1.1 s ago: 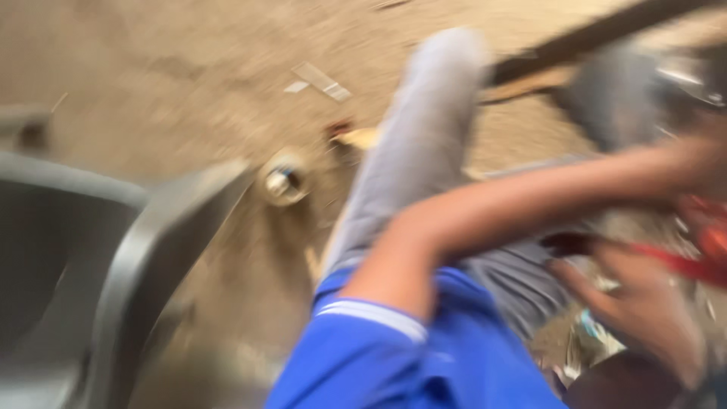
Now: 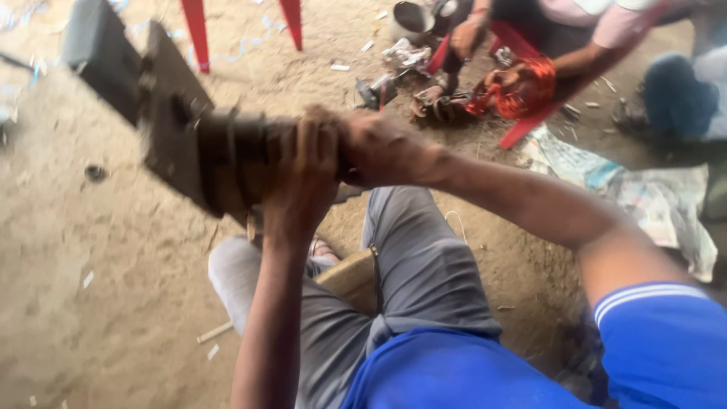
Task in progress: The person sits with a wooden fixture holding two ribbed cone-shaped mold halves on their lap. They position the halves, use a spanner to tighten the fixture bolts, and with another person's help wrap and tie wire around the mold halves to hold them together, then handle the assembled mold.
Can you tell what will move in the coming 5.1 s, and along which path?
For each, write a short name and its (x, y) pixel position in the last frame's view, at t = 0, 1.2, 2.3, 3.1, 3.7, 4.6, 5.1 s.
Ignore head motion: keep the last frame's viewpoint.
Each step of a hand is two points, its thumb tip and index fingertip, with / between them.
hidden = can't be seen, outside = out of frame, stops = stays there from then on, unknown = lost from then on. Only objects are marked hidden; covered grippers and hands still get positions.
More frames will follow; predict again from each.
wooden fixture with ribbed cone mold halves: (239, 153) (316, 163) (306, 176) (240, 168) (234, 168) (240, 167) (232, 168)
small brown rag: hidden hidden (182, 312) (315, 121) (310, 124) (385, 97) (425, 82)
left hand: (325, 155)/(322, 139) (271, 331)/(265, 322) (200, 320)/(197, 327) (335, 206)/(326, 137) (310, 193)/(321, 140) (312, 186)/(323, 140) (311, 187)/(319, 140)
right hand: (332, 168)/(309, 102) (373, 181)/(358, 135) (368, 193)/(349, 146) (335, 191)/(317, 145) (347, 128)/(327, 107) (439, 75)/(434, 68) (438, 76)/(432, 74)

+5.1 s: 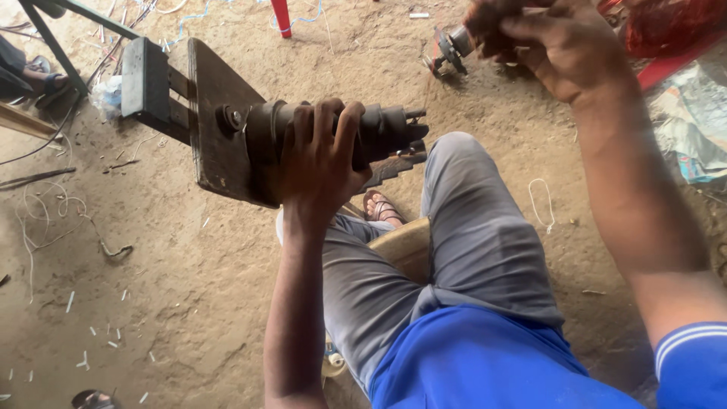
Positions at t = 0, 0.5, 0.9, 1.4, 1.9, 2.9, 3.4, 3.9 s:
small brown rag: (486, 27) (486, 78) (480, 134) (481, 185) (500, 171) (505, 167) (496, 196) (490, 199)
right hand: (504, 18)/(497, 15) (497, 78)/(486, 74) (481, 143)/(486, 133) (481, 194)/(488, 179) (513, 168)/(501, 169) (509, 176)/(501, 165) (505, 190)/(493, 188) (497, 200)/(492, 181)

